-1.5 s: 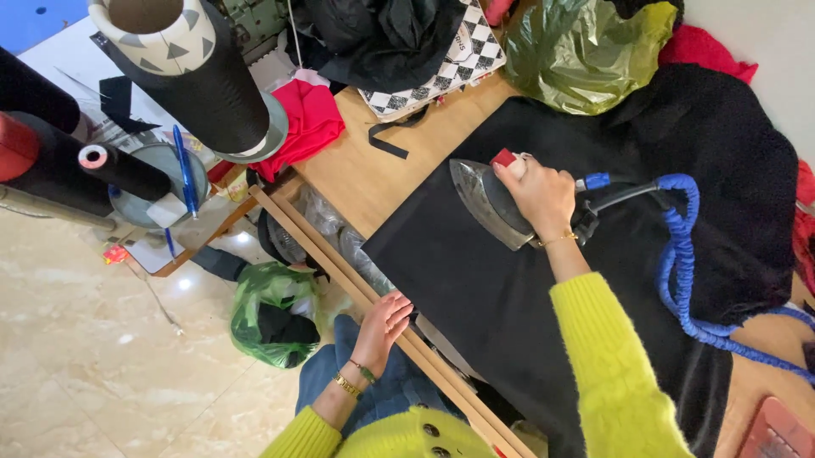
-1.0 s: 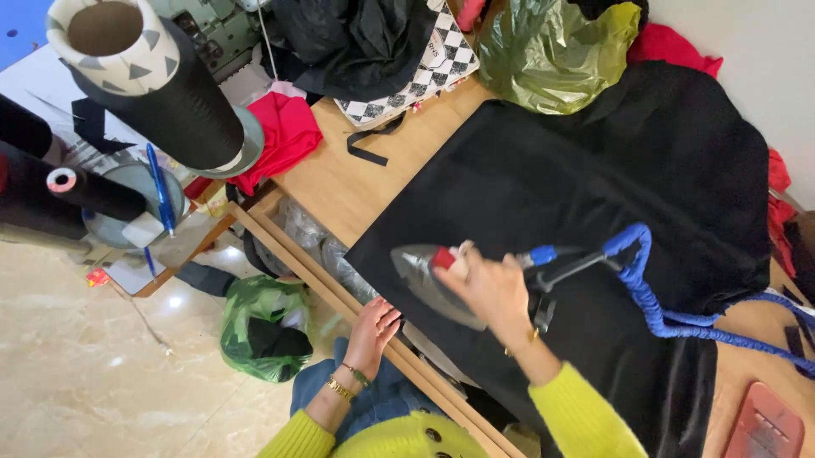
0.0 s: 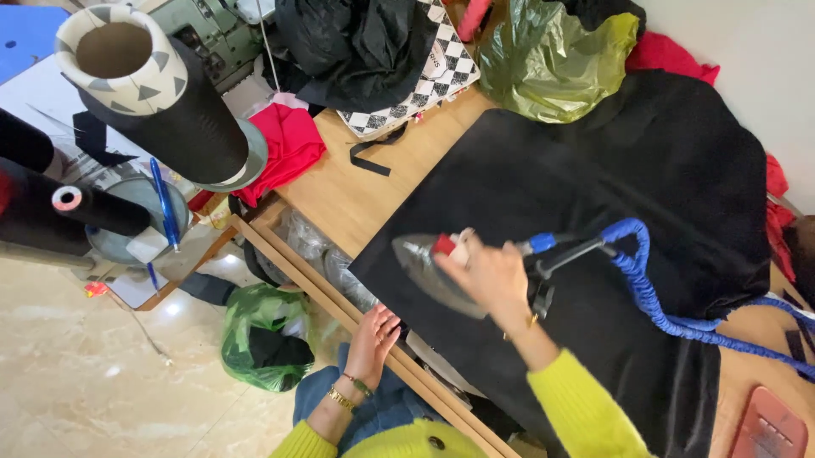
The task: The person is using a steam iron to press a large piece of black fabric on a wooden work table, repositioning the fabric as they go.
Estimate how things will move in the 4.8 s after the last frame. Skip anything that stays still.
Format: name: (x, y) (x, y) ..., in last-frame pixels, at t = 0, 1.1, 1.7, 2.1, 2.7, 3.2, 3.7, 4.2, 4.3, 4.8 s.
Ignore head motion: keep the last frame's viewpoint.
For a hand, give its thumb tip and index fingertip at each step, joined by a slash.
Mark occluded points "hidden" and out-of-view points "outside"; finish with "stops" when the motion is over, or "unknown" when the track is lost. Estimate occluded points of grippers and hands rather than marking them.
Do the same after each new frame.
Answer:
steam iron with blue hose: (456, 272) (449, 299) (487, 221) (483, 229) (502, 341) (547, 242) (526, 264) (507, 288) (515, 272) (528, 251)
left hand: (371, 313)/(384, 308) (373, 314)/(389, 312) (377, 326)/(392, 319) (382, 327)/(393, 319) (388, 328)/(389, 332) (376, 334)/(382, 328) (422, 348)/(426, 341) (451, 396)/(471, 375) (447, 399)/(471, 372) (454, 409)/(476, 379)
right hand: (437, 260)/(467, 236) (431, 293)/(461, 266) (473, 195)/(500, 180) (471, 207)/(496, 197) (488, 336)/(522, 313) (543, 214)/(567, 210) (515, 243)/(543, 239) (492, 267)/(524, 264) (500, 249)/(531, 246) (516, 225)/(546, 223)

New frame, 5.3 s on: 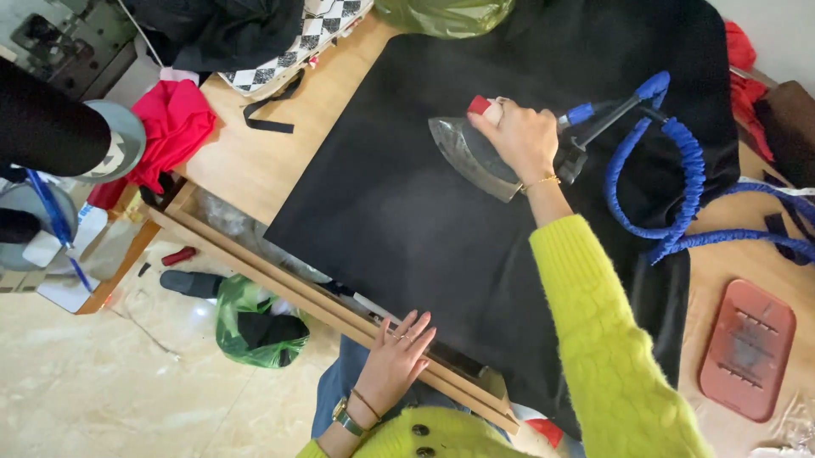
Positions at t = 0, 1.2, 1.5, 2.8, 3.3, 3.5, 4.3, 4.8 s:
steam iron with blue hose: (490, 153) (469, 190) (479, 165) (469, 207) (483, 176) (457, 227) (498, 178) (507, 158)
left hand: (429, 361)/(436, 331) (434, 345)/(440, 331) (419, 339)/(424, 322) (422, 343)/(431, 324) (418, 354)/(428, 334) (428, 351)/(436, 337) (426, 347)/(433, 335) (403, 336)/(407, 323)
right hand: (471, 115)/(499, 110) (451, 169)/(481, 150) (461, 135)/(494, 122) (454, 185)/(485, 174) (468, 145)/(496, 137) (444, 213)/(470, 191) (487, 155)/(515, 135) (495, 125)/(525, 111)

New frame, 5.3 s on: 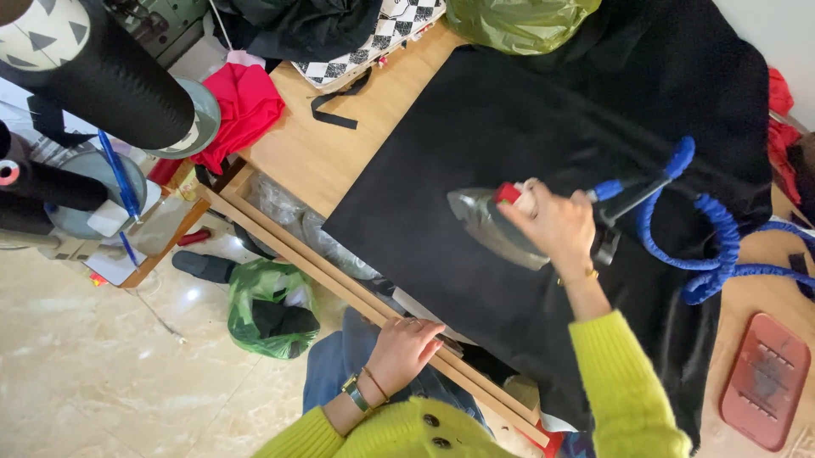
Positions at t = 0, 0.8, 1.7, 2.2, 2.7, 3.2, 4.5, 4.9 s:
steam iron with blue hose: (512, 225) (495, 260) (498, 261) (495, 253) (528, 193) (512, 210) (507, 217) (522, 174)
left hand: (440, 340)/(443, 327) (444, 337)/(448, 324) (444, 335)/(446, 319) (442, 330)/(447, 319) (440, 334)/(442, 324) (446, 340)/(449, 327) (459, 330)/(459, 327) (453, 332)/(453, 330)
right hand: (503, 208)/(530, 187) (485, 250)/(514, 234) (490, 252)/(517, 234) (484, 243)/(515, 225) (517, 166)/(549, 153) (502, 188)/(531, 172) (493, 200)/(523, 179) (511, 144)/(543, 137)

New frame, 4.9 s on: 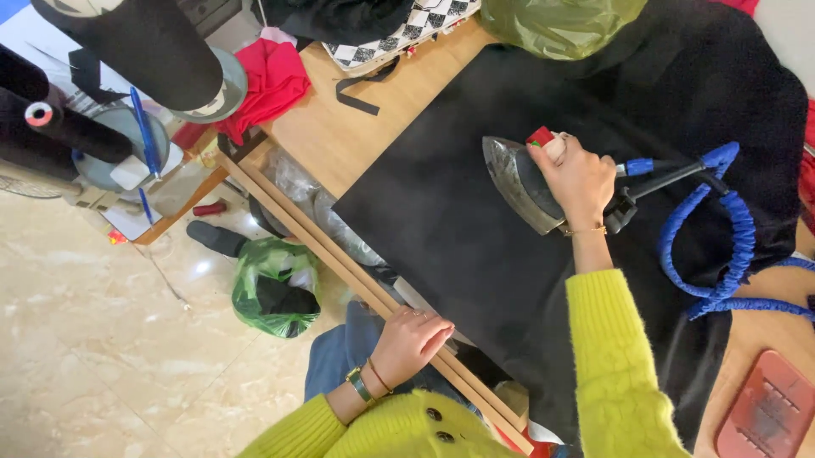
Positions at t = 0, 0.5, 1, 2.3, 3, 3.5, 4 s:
steam iron with blue hose: (539, 181) (497, 245) (480, 280) (479, 194) (501, 316) (674, 420) outside
left hand: (450, 330)/(450, 328) (459, 328)/(457, 329) (465, 327)/(461, 330) (454, 327)/(454, 328) (438, 305)/(442, 288) (469, 342)/(485, 313) (473, 350)/(487, 322)
right hand: (531, 149)/(564, 146) (483, 230)/(515, 210) (462, 278)/(499, 261) (467, 167)/(502, 156) (508, 319)/(505, 303) (715, 424)/(708, 400) outside

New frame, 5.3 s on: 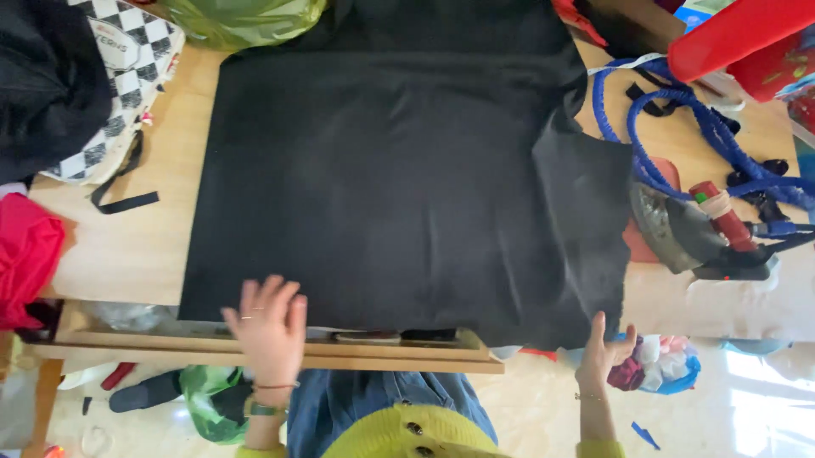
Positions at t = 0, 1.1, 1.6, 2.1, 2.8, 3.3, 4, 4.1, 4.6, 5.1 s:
large black fabric piece: (407, 165) (408, 187) (414, 224) (405, 197) (426, 185) (428, 174) (411, 183) (415, 184) (408, 180) (408, 180)
left hand: (300, 299)/(297, 287) (214, 294)/(212, 300) (215, 377)/(209, 391) (285, 289)/(288, 274) (295, 134)/(287, 112) (295, 110)/(283, 82) (255, 283)/(231, 251) (250, 281)/(225, 248) (289, 290)/(274, 259) (432, 306)/(421, 271)
right hand: (599, 315)/(629, 323) (581, 349)/(594, 353) (555, 418)/(557, 431) (525, 349)/(542, 339) (458, 145)/(464, 123) (491, 116)/(500, 98) (522, 279)/(535, 256) (531, 275)/(545, 254) (496, 295)/(509, 268) (609, 280)/(635, 259)

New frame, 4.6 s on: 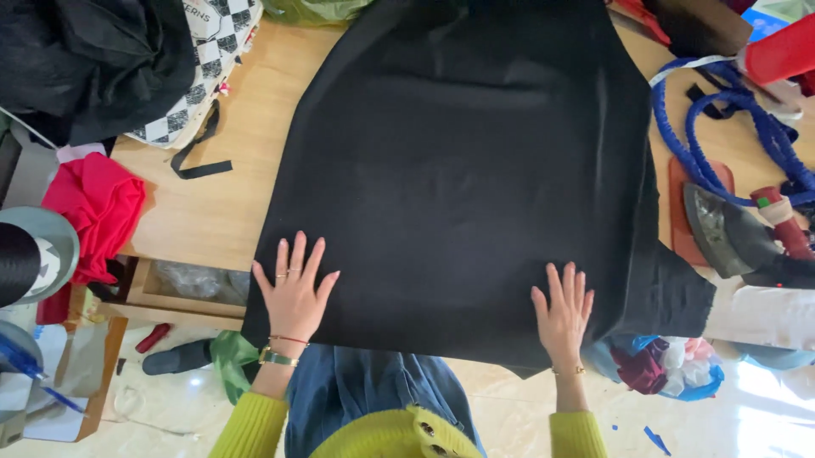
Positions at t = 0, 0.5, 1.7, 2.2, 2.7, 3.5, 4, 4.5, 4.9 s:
steam iron with blue hose: (745, 233) (745, 233) (677, 268) (495, 228) (476, 195) (469, 214) (468, 219) (460, 138) (441, 197)
left hand: (336, 272)/(323, 240) (474, 298)/(466, 262) (461, 309)/(454, 277) (413, 311)/(412, 276) (412, 322)/(409, 283) (429, 327)/(429, 292) (429, 323)/(432, 291) (420, 323)/(421, 293) (422, 325)/(424, 299)
right hand: (535, 292)/(550, 266) (651, 284)/(680, 265) (673, 236)/(699, 218) (488, 209)/(499, 177) (473, 163)/(498, 164) (464, 187)/(490, 185) (462, 199)/(487, 195) (441, 101)/(475, 101) (430, 168)/(460, 164)

